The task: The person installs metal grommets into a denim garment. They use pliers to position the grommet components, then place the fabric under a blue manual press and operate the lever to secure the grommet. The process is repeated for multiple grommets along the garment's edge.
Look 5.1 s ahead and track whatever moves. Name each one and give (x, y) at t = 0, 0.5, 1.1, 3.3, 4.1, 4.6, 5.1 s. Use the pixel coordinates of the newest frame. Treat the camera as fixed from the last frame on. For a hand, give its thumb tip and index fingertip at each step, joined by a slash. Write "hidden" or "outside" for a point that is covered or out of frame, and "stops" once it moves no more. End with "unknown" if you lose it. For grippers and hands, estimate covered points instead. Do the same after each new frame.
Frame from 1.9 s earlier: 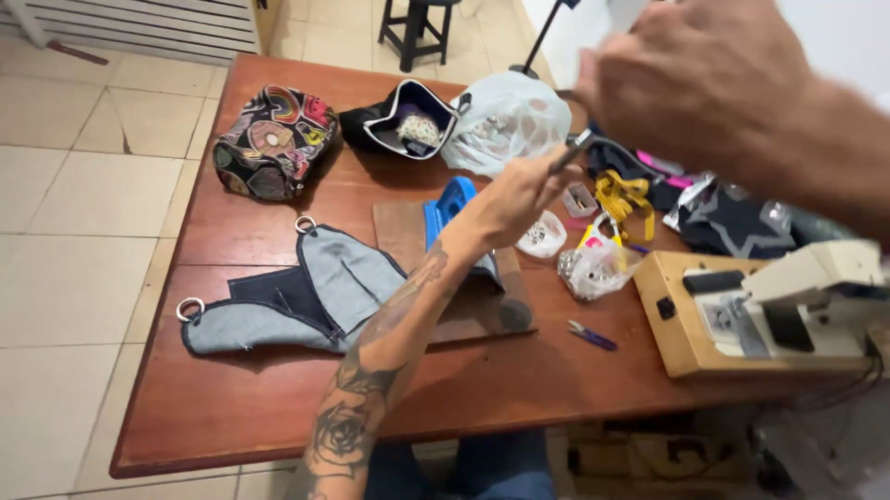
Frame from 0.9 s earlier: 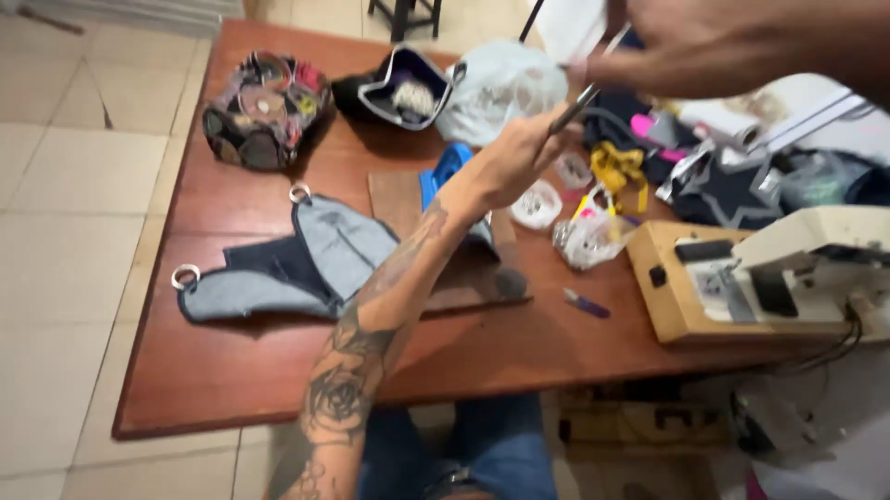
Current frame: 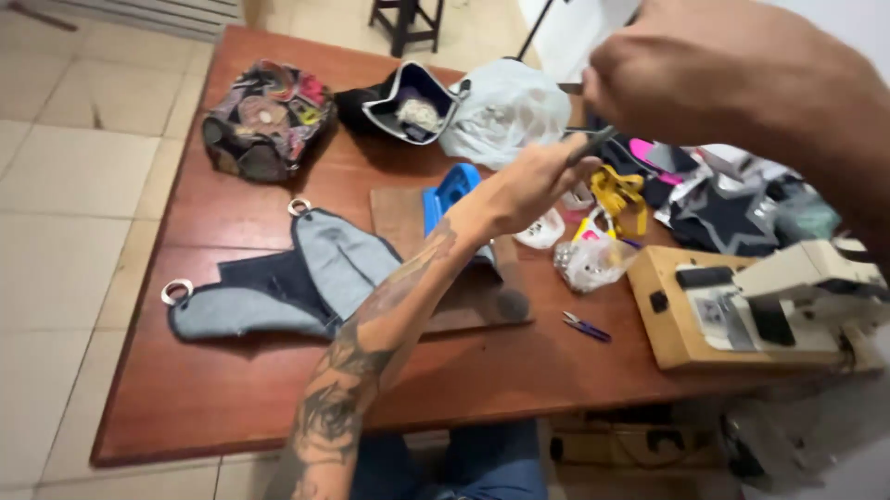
metal press lever with blue grip: (581, 153) (591, 145) (598, 136) (577, 141) (571, 138) (577, 138) (579, 141)
left hand: (601, 157)/(590, 160) (600, 158)/(587, 171) (597, 160)/(599, 166) (588, 153)/(556, 177) stops
right hand: (597, 69)/(654, 100) (615, 74)/(654, 91) (728, 118)/(685, 77) (625, 106)/(640, 72) (617, 112)/(643, 66) (591, 96)/(662, 76) (571, 71)/(678, 70)

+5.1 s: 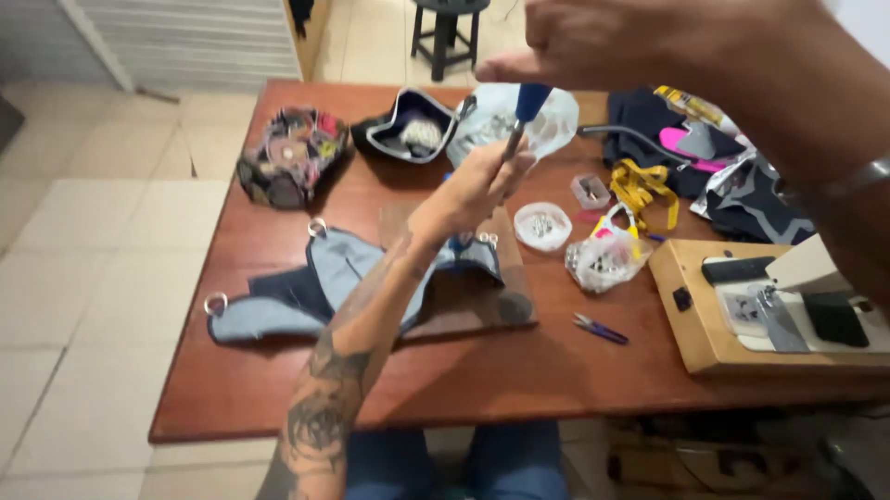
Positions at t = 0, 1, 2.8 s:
metal press lever with blue grip: (512, 144) (512, 133) (502, 113)
left hand: (534, 153)/(509, 177) (530, 145)/(515, 168) (521, 59)/(535, 53)
right hand: (483, 83)/(583, 66) (476, 40)/(570, 80) (532, 26)/(508, 4)

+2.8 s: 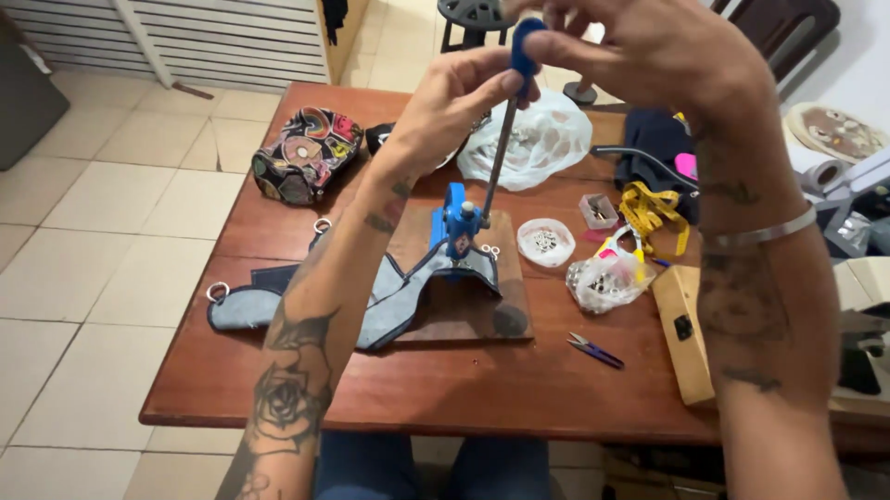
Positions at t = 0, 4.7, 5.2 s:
left hand: (523, 83)/(539, 78) (516, 154)/(523, 172) (516, 154)/(524, 172)

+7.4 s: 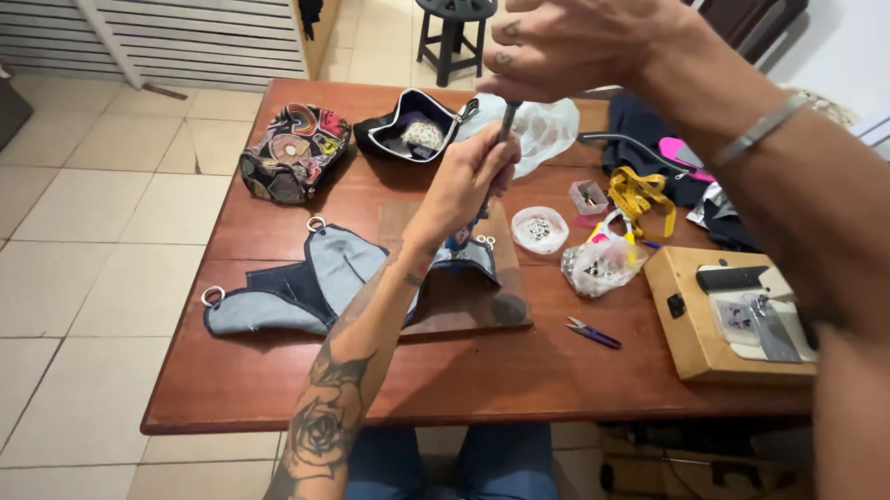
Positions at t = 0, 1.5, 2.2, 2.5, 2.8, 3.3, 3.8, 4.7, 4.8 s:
denim halter top with metal rings: (342, 279) (342, 279) (346, 277) (346, 270) (345, 267) (354, 302) (386, 324) (404, 311) (406, 312)
metal press lever with blue grip: (503, 132) (498, 221) (482, 202) (492, 183) (499, 172) stops
left hand: (511, 139)/(509, 162) (482, 240)/(479, 168) (441, 271)/(452, 239) (424, 256)/(441, 243) (434, 259)/(442, 250) (430, 324)/(445, 304) (460, 344)/(464, 355) (450, 352)/(457, 350) (432, 357)/(438, 358)
right hand: (472, 86)/(529, 60) (542, 110)/(515, 155) (499, 265)/(492, 281) unknown

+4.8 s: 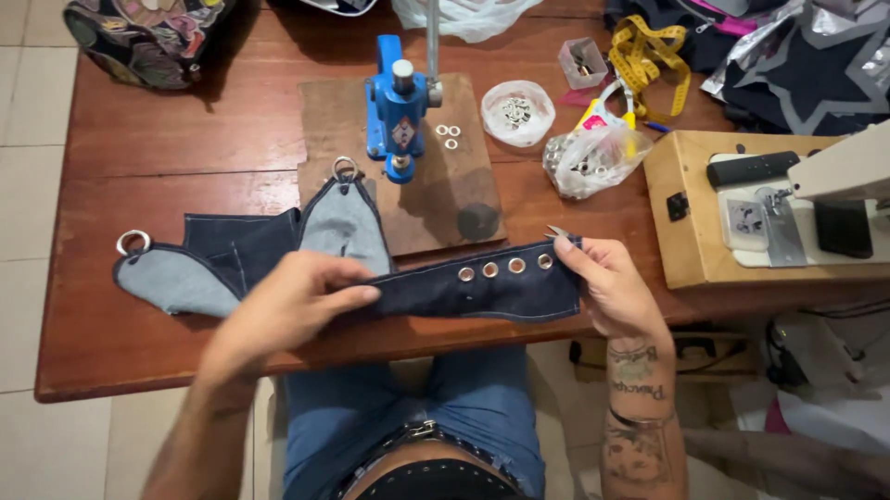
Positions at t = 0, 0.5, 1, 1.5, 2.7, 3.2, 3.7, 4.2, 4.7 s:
denim halter top with metal rings: (337, 247) (344, 270) (323, 224) (327, 271) (334, 274) (333, 275) (329, 277) (338, 281) (339, 282)
purple thread snips: (565, 236) (565, 236) (565, 236) (565, 236) (565, 236) (594, 257) (511, 328) (501, 328) (484, 321)
left hand: (377, 298)/(386, 296) (309, 305)/(316, 298) (44, 207)/(81, 181) (192, 322)/(204, 313) (390, 345)/(405, 325) (404, 346)/(417, 325) (456, 321)/(457, 290) (463, 317)/(455, 307) (465, 318)/(456, 307)
right hand: (546, 240)/(532, 262) (549, 249)/(535, 267) (595, 202)/(583, 210) (549, 282)/(527, 276) (558, 274)/(559, 263) (586, 255)/(592, 252) (503, 341)/(508, 318) (490, 342)/(505, 318) (480, 333)/(490, 314)

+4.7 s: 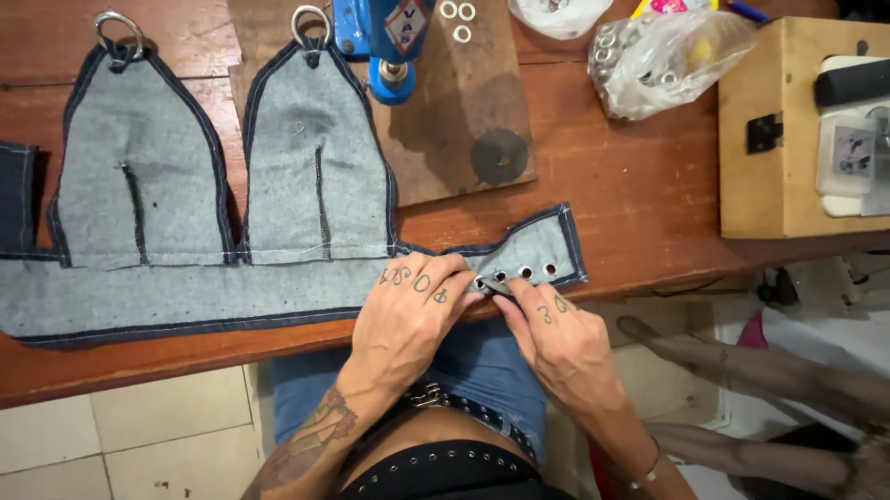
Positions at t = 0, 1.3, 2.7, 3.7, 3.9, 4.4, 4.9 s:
denim halter top with metal rings: (311, 250) (309, 249) (312, 250) (315, 261) (312, 267) stops
purple thread snips: (506, 294) (509, 314) (538, 322) (533, 301) (518, 313) (522, 316) (508, 321)
left hand: (481, 292)/(470, 275) (474, 293)/(469, 280) (476, 295)/(472, 284) (479, 304)/(474, 291) (478, 305)/(475, 292) stops
right hand: (496, 303)/(510, 281) (497, 319)/(500, 308) (519, 312)/(525, 303) (512, 307)/(531, 290) (502, 318)/(519, 299) (507, 317)/(513, 308) (498, 317)/(499, 318)

